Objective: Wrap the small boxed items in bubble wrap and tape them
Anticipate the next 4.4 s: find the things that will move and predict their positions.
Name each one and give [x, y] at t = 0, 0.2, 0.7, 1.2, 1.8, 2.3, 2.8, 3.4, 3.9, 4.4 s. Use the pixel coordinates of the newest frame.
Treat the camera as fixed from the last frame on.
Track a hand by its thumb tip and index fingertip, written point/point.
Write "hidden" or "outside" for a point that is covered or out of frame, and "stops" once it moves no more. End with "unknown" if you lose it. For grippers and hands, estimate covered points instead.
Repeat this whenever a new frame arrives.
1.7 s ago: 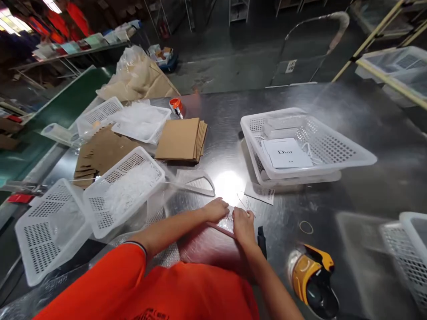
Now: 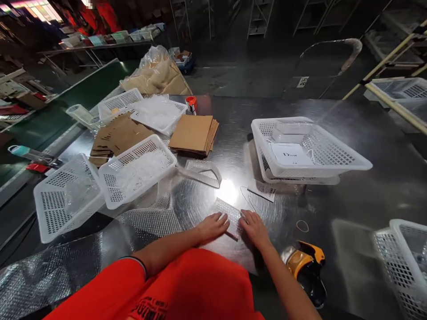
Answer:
small white Dior box: [228, 223] [228, 223] [227, 225] [221, 219] [227, 222] [226, 225] [220, 219] [226, 225] [229, 210] [236, 204]
small bubble wrap piece: [231, 218] [232, 216] [230, 214] [221, 214] [228, 218] [228, 223] [220, 215] [227, 223] [230, 208] [238, 203]
yellow tape dispenser: [305, 267] [305, 267] [305, 267] [305, 267] [305, 267] [307, 273] [226, 228] [209, 268] [220, 245] [229, 229]
left hand: [221, 228]/[227, 223] [221, 230]/[227, 224] [221, 228]/[228, 223] [223, 227]/[223, 225] [221, 222]/[227, 219] [218, 228]/[223, 224] [220, 226]/[221, 226] [216, 225]/[221, 225] [226, 203]/[228, 199] [230, 199]/[235, 194]
right hand: [245, 222]/[237, 221] [248, 208]/[244, 208] [235, 198]/[236, 202] [230, 222]/[225, 216] [230, 229]/[226, 222] [297, 280]/[294, 285] [230, 229]/[228, 237] [209, 274]/[208, 280] [222, 251]/[220, 256] [231, 232]/[227, 239]

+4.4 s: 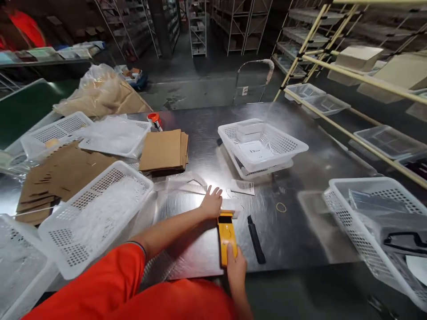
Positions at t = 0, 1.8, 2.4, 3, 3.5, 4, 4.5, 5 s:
small white Dior box: [225, 209] [214, 219] [217, 224] [217, 227] [218, 223] [214, 228] [218, 230] [264, 144]
small bubble wrap piece: [227, 207] [215, 216] [219, 222] [218, 225] [219, 220] [215, 227] [218, 233] [264, 143]
yellow tape dispenser: [227, 237] [218, 248] [222, 268] [222, 259] [277, 290] [305, 231] stops
left hand: [219, 206]/[222, 199] [207, 230]/[213, 210] [210, 229]/[214, 215] [209, 228]/[215, 216] [223, 231]/[216, 215] [216, 224]/[211, 210] [216, 220]/[212, 210] [206, 216]/[202, 218]
right hand: [229, 239]/[227, 248] [226, 247]/[225, 260] [230, 264]/[228, 278] [230, 234]/[232, 245] [282, 268]/[283, 291] [255, 222]/[257, 211] [229, 226]/[222, 212] [263, 167]/[263, 162]

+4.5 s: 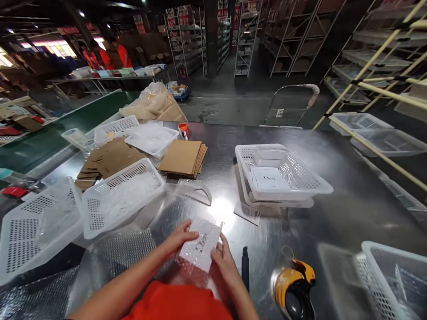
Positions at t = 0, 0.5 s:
small white Dior box: [200, 244] [270, 174]
small bubble wrap piece: [199, 247] [270, 173]
left hand: [200, 234]/[203, 224] [196, 227]/[194, 229]
right hand: [212, 245]/[212, 229] [262, 197]/[267, 192]

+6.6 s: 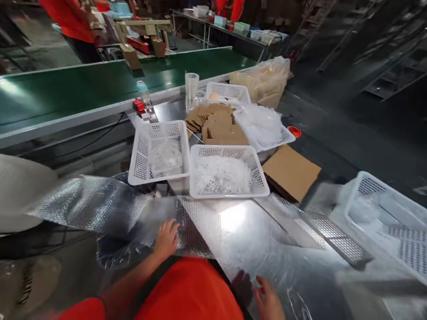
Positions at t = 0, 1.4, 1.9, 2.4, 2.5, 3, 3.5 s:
black utility knife: hidden hidden outside outside outside [253, 234] [252, 229]
long bubble wrap strip: [157, 220] [234, 243] [221, 248] [222, 245] [217, 241] [209, 233] [207, 231]
left hand: [177, 236]/[182, 226] [238, 257]/[248, 238] [228, 250]/[238, 230] [231, 242]/[240, 227] [230, 243]/[244, 227] [229, 248]/[249, 225] [233, 251]/[250, 224]

